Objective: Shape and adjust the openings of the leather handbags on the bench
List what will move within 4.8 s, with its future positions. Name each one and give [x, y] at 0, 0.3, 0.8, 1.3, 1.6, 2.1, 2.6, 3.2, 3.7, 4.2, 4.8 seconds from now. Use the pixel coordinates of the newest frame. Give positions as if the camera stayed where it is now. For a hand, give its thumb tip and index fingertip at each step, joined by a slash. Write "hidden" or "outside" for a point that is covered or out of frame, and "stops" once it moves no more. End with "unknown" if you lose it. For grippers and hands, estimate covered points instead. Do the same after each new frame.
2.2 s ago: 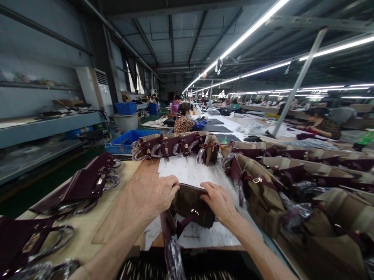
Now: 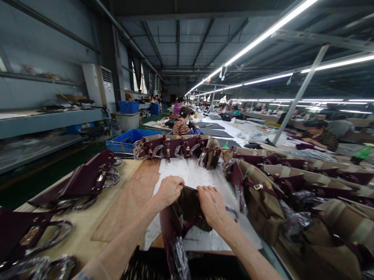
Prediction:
burgundy leather handbag with tan lining: [184, 212] [181, 212] [183, 214] [188, 214] [190, 212] [189, 213] [187, 213] [186, 219] [195, 218] [202, 216] [199, 215]
left hand: [180, 187]/[184, 190] [179, 187]/[183, 190] [185, 191]/[185, 192] [186, 189]/[185, 193] [187, 188]/[185, 192] [186, 189]/[185, 192] [185, 189]/[184, 192] [189, 195]/[188, 200] [174, 199]/[180, 188] [190, 189]/[192, 191] [191, 187]/[189, 191]
right hand: [198, 193]/[198, 195] [189, 192]/[188, 192] [193, 192]/[192, 195] [208, 196]/[208, 200] [210, 193]/[208, 199] [212, 196]/[209, 199] [204, 194]/[204, 200] [193, 201]/[195, 199] [201, 194]/[206, 201] [213, 196]/[215, 198] [199, 185]/[202, 190]

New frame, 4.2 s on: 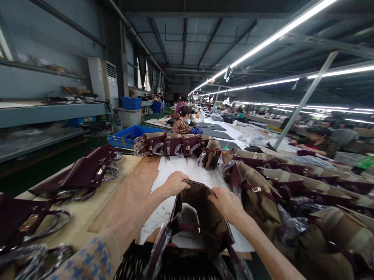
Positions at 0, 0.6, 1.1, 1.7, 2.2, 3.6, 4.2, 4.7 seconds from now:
burgundy leather handbag with tan lining: [199, 215] [196, 214] [196, 216] [192, 215] [193, 212] [203, 218] [203, 217] [206, 220]
left hand: [188, 188]/[190, 190] [189, 186]/[187, 189] [190, 191]/[185, 182] [168, 203]/[169, 208] unknown
right hand: [211, 196]/[212, 198] [198, 184]/[200, 189] [196, 183]/[197, 187] [209, 191]/[209, 195] [214, 194]/[214, 199] [216, 192]/[214, 197] [218, 196]/[217, 200] [218, 196]/[218, 201]

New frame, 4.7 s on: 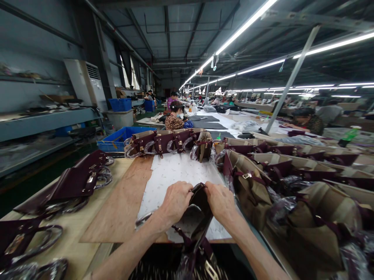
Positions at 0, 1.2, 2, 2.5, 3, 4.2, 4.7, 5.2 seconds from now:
burgundy leather handbag with tan lining: [196, 213] [197, 231] [192, 225] [190, 219] [187, 211] [183, 206] stops
left hand: [190, 193]/[193, 194] [183, 197]/[185, 202] [172, 201]/[169, 208] [162, 209]/[162, 207] unknown
right hand: [207, 188]/[208, 192] [215, 205]/[213, 206] [210, 194]/[212, 200] [206, 188]/[208, 192] [199, 183]/[198, 179] [183, 182]/[184, 185] stops

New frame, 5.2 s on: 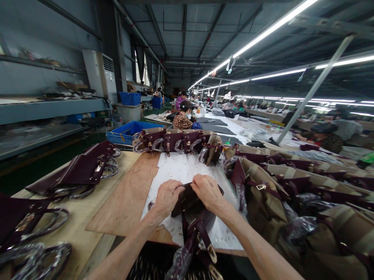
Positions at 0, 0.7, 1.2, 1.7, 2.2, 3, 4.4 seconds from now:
burgundy leather handbag with tan lining: [194, 208] [199, 210] [199, 208] [200, 208] [202, 208] [202, 214] [199, 223]
left hand: [182, 188]/[184, 192] [189, 188]/[190, 193] [188, 188]/[190, 191] [188, 188]/[189, 193] [199, 188]/[198, 185] [198, 192]/[200, 196] [199, 204]/[204, 202]
right hand: [194, 183]/[195, 185] [206, 192]/[203, 185] [207, 190]/[206, 193] [207, 185]/[207, 189] [208, 184]/[208, 188] [222, 198]/[219, 201] [213, 201]/[217, 207]

